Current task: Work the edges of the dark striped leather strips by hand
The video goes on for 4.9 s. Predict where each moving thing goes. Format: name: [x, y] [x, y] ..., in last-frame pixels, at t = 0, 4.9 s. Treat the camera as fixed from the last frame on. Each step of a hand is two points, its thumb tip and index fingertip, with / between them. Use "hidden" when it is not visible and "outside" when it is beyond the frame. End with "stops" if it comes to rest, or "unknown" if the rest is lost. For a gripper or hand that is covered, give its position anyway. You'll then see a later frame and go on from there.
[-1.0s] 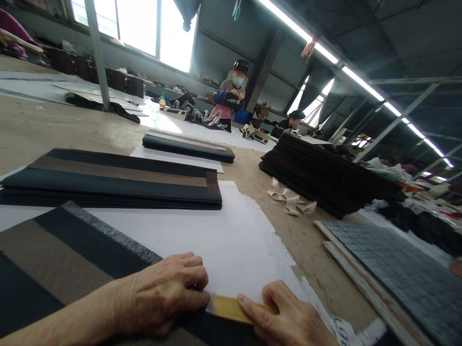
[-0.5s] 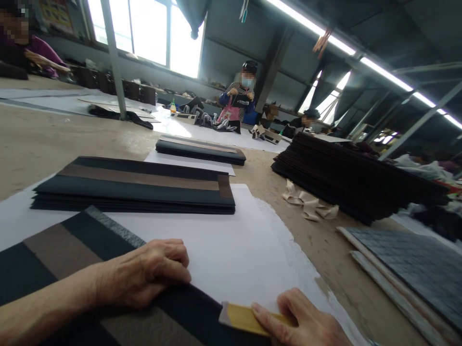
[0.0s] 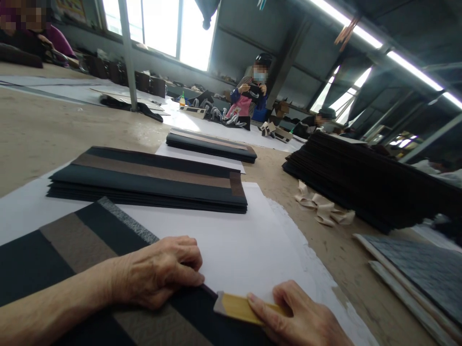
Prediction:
dark leather piece with brown stripe: [123, 298] [75, 238]
left hand: [179, 276]/[201, 291] [98, 199]/[106, 206]

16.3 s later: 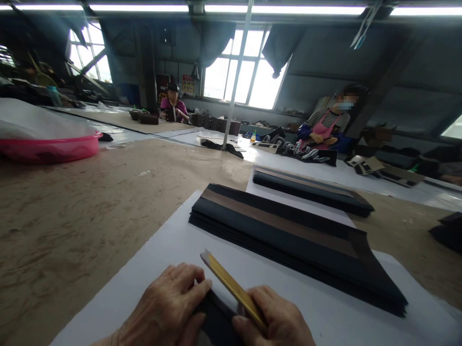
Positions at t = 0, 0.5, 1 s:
dark leather piece with brown stripe: [217, 325] [211, 328] [208, 329]
left hand: [196, 304]/[213, 284] [210, 287]/[209, 301] [211, 288]/[202, 302]

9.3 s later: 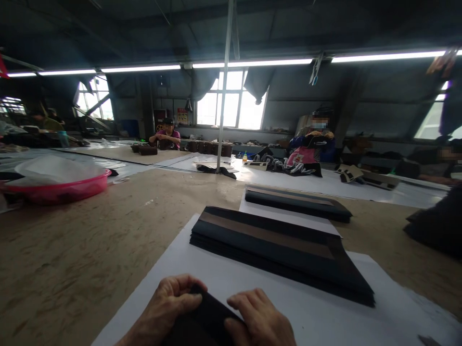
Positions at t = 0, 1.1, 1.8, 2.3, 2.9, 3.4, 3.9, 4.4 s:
dark leather piece with brown stripe: [202, 327] [193, 323] [198, 331] [199, 332] [202, 332] [207, 337] [211, 334] [211, 340]
left hand: [206, 296]/[206, 292] [207, 297]/[206, 300] [207, 307]/[202, 311] [210, 299]/[208, 306] [209, 298]/[208, 304] [210, 309]/[209, 317] [210, 306]/[207, 313] [210, 313]/[206, 320]
right hand: [237, 315]/[227, 307] [220, 296]/[212, 298] [223, 291]/[217, 305] [222, 294]/[217, 307] [225, 300]/[218, 309] [226, 296]/[222, 309] [226, 291]/[229, 311] [232, 313]/[229, 323]

